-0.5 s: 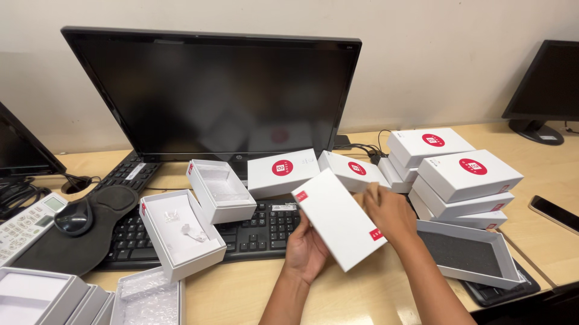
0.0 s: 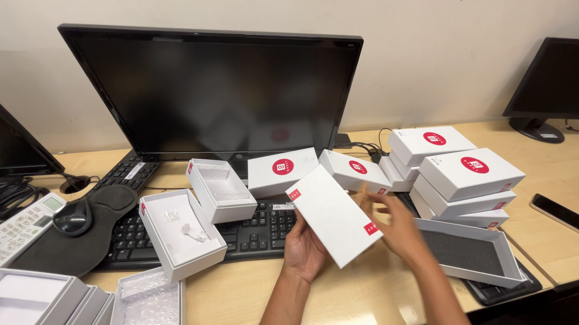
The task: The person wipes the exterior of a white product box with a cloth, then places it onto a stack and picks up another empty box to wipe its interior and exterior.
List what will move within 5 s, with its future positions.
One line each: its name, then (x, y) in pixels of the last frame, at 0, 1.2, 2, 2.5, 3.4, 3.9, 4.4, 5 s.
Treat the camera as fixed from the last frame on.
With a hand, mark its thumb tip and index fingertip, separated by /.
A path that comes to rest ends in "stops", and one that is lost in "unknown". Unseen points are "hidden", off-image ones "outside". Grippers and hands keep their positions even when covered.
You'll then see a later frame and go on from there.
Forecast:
white box base with bubble wrap lining: (334, 216) (332, 217) (339, 216) (403, 201) (410, 203) (368, 206) (361, 210) (355, 211)
white box lid with red logo and dark foam lining: (469, 254) (377, 213) (389, 222) (372, 241) (362, 239) (338, 215) stops
left hand: (297, 209)/(321, 199) (302, 210)/(323, 201) (309, 209)/(330, 199) (366, 237)/(351, 227) (342, 224)/(356, 211) (338, 228)/(320, 189) (341, 226)/(321, 189) (344, 224)/(324, 191)
right hand: (365, 214)/(374, 198) (395, 255)/(377, 248) (330, 256)/(369, 189) (434, 200)/(394, 188) (446, 209)/(383, 181) (366, 210)/(373, 188) (352, 217)/(373, 193) (351, 209)/(366, 194)

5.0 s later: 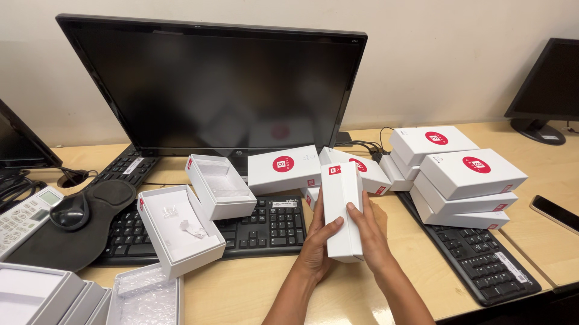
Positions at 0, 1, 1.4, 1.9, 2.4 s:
white box lid with red logo and dark foam lining: (338, 212) (351, 211) (433, 218) (483, 242) (481, 242)
left hand: (344, 222)/(324, 189) (322, 218)/(325, 188) (391, 241)/(376, 212) (465, 271)/(428, 239) (432, 265)/(416, 231)
right hand: (351, 207)/(365, 193) (360, 254)/(374, 211) (476, 220)/(470, 212) (520, 240)/(529, 253) (523, 233)/(551, 238)

